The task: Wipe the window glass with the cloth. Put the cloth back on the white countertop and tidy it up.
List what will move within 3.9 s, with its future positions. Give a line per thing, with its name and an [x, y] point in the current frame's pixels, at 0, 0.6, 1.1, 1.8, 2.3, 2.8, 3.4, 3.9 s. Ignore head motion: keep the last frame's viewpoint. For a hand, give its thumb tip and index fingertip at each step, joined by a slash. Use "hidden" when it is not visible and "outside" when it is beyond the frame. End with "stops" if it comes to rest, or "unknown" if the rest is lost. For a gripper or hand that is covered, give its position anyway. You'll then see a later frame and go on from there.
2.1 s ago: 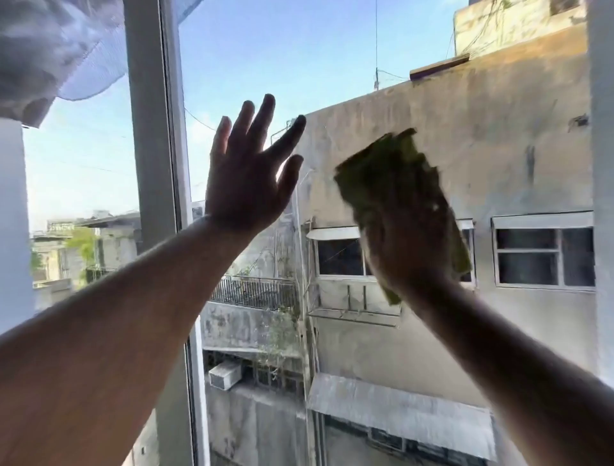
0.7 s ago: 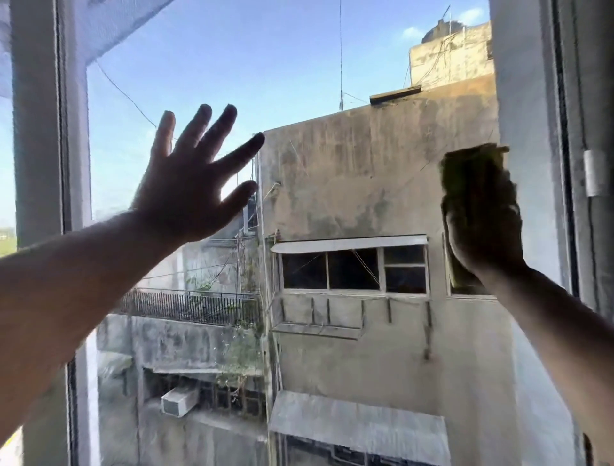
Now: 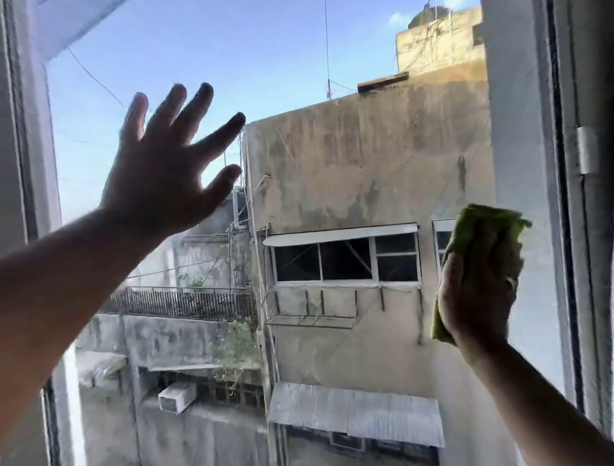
folded green cloth: [480, 269] [203, 302] [184, 291] [249, 288] [294, 286] [300, 305] hidden hidden
left hand: [233, 165]/[233, 114] [163, 109]/[157, 57] [162, 110]/[159, 58] [161, 111]/[155, 60] [194, 147]/[184, 104] [270, 303]/[253, 264] unknown
right hand: [454, 254]/[487, 229] [180, 336]/[151, 312] [169, 323]/[137, 300] unknown

